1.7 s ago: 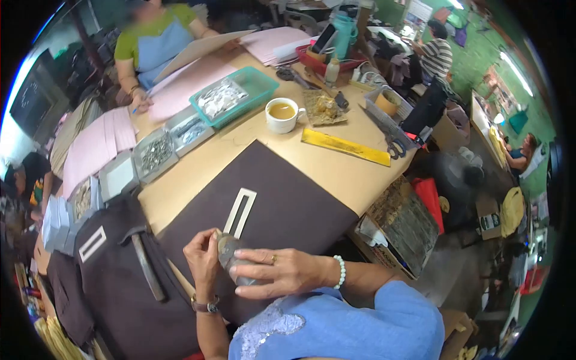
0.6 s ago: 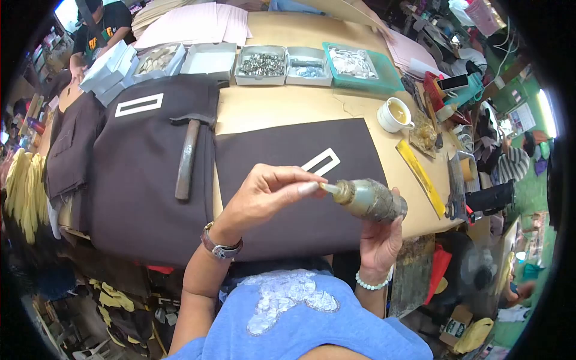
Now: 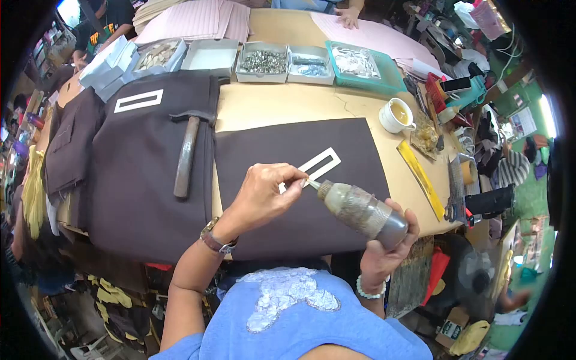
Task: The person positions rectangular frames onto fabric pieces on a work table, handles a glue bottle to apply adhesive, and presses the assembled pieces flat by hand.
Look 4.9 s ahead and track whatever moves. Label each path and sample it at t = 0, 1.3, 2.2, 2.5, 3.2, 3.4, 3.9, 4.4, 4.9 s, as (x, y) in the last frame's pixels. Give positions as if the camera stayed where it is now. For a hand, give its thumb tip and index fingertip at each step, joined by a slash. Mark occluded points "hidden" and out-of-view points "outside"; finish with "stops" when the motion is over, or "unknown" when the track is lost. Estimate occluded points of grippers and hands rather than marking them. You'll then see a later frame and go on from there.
glue squeeze bottle: (362, 212) (358, 160) (355, 159) (352, 158) (353, 158) (353, 158) (331, 169) (303, 188) (366, 175)
left hand: (298, 182)/(303, 180) (279, 199)/(271, 170) (281, 200)/(272, 169) (281, 199)/(271, 169) (281, 200)/(271, 170) (280, 200)/(270, 170) (280, 200)/(271, 170) (280, 200)/(263, 165) (281, 199)/(264, 164)
right hand: (368, 241)/(407, 209) (379, 169)/(396, 158) (376, 167)/(392, 157) (374, 166)/(390, 156) (374, 165)/(388, 157) (373, 165)/(388, 156) (352, 179)/(370, 166) (327, 196)/(342, 180) (390, 182)/(394, 177)

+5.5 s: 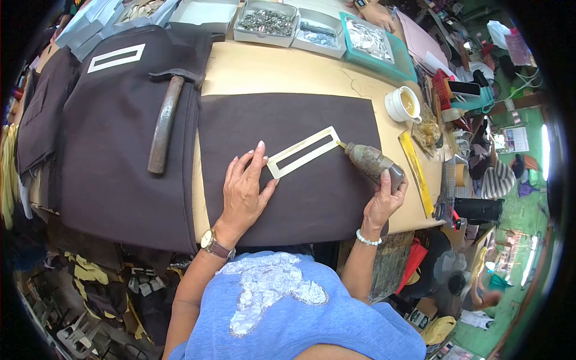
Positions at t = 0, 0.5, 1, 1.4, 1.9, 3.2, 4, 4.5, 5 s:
glue squeeze bottle: (373, 165) (347, 178) (333, 189) (438, 185) (466, 169) (457, 143) stops
white rectangular slotted frame: (303, 152) (303, 153) (304, 154) (308, 153) (304, 153) (307, 153) (318, 172) stops
yellow flat guide strip: (418, 173) (418, 173) (418, 173) (418, 173) (418, 173) (418, 173) (400, 134) (326, 128) (324, 129)
dark brown fabric panel: (290, 168) (290, 168) (290, 168) (290, 168) (290, 168) (290, 168) (303, 175) stops
left hand: (273, 181)/(261, 141) (262, 177)/(262, 143) (256, 178)/(262, 144) (264, 178)/(266, 146) (268, 180)/(267, 148) (280, 185)/(267, 145) (319, 255)/(335, 226) (305, 205)/(309, 167) (271, 149)/(264, 114)
right hand: (386, 172)/(396, 166) (360, 186)/(376, 175) (361, 193)/(358, 177) (433, 204)/(427, 181) (470, 162)/(467, 163) (377, 146)/(385, 130) (399, 157)/(421, 144) (378, 143)/(392, 132) (386, 151)/(393, 146)

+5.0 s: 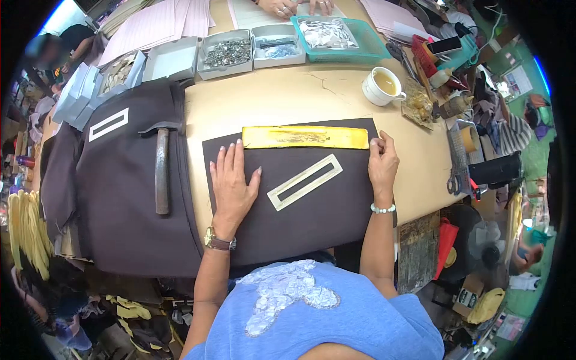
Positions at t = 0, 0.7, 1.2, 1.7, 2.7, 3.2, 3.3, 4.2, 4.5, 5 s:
white rectangular slotted frame: (305, 182) (305, 182) (305, 182) (305, 182) (305, 182) (305, 182) (305, 182) (306, 180) (320, 168) (320, 133)
yellow flat guide strip: (306, 138) (294, 138) (292, 137) (291, 136) (291, 136) (290, 136) (290, 137) (295, 137) (292, 136) (300, 142)
left hand: (255, 171)/(238, 143) (246, 169)/(240, 156) (245, 169)/(238, 155) (243, 168)/(236, 153) (243, 167)/(236, 153) (242, 166)/(235, 151) (239, 164)/(236, 150) (249, 158)/(245, 153) (256, 151)/(251, 147) (247, 147)/(245, 147)
right hand: (373, 141)/(380, 132) (357, 147)/(357, 138) (354, 149)/(355, 137) (353, 150)/(352, 138) (351, 150)/(353, 138) (352, 146)/(353, 138) (353, 144)/(353, 137) (273, 205)/(262, 181) (313, 180)/(311, 152) (372, 142)/(376, 115)

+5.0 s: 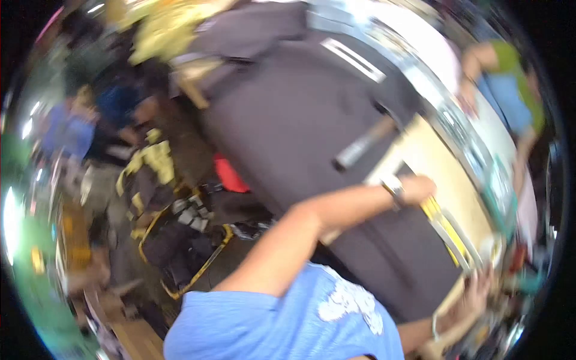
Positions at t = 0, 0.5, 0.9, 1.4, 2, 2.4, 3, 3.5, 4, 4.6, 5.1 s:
white rectangular slotted frame: (455, 239) (425, 243) (428, 237) (429, 236) (429, 236) (429, 236) (430, 235) (434, 239) (432, 236) (445, 248) (442, 248)
left hand: (423, 198)/(420, 196) (420, 196)/(422, 194) (419, 211)/(422, 194) (420, 212)/(424, 195) (419, 212)/(424, 196) (419, 213)/(425, 196) (414, 216)/(422, 214) (408, 225)/(417, 217) (406, 223)/(421, 222) (394, 220)/(407, 212) (430, 218)/(439, 207)
right hand: (478, 274)/(489, 263) (448, 267)/(457, 261) (449, 259)/(457, 254) (449, 259)/(457, 253) (449, 258)/(458, 259) (448, 257)/(458, 259) (448, 256)/(451, 251) (422, 230)/(431, 214) (441, 257)/(456, 246) (447, 277)/(461, 269) (458, 275)/(468, 276)

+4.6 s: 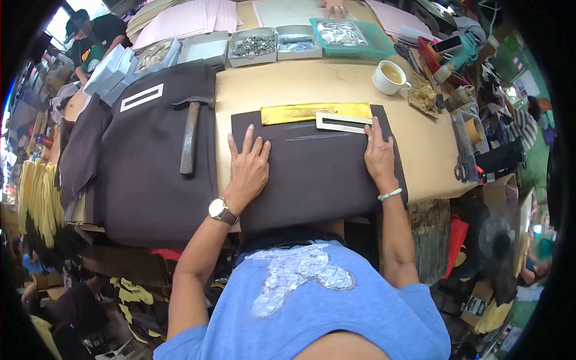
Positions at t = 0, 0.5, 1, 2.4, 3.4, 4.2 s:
white rectangular slotted frame: (345, 123) (346, 126) (362, 98) (318, 135) (316, 137) (320, 133)
left hand: (263, 160)/(266, 143) (286, 125)/(284, 110) (275, 116)/(277, 106) (283, 136)/(275, 103) (283, 138)/(276, 103) (281, 151)/(288, 132)
right hand: (369, 139)/(373, 120) (380, 126)/(390, 116) (393, 102)/(397, 92) (349, 124)/(358, 112) (351, 123)/(360, 112) (276, 146)/(290, 120)

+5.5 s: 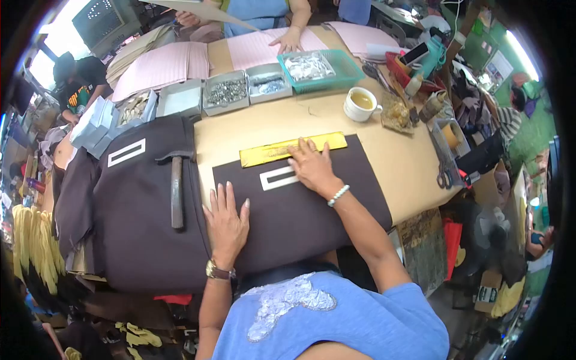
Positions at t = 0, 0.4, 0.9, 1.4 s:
yellow flat guide strip: (292, 148) (281, 122) (338, 124) (402, 171)
left hand: (247, 205)/(229, 188) (253, 206)/(233, 189) (252, 207)/(233, 189) (300, 198)/(287, 172)
right hand: (293, 159)/(293, 143) (284, 125)/(285, 107) (357, 131)/(357, 125) (438, 177)/(446, 173)

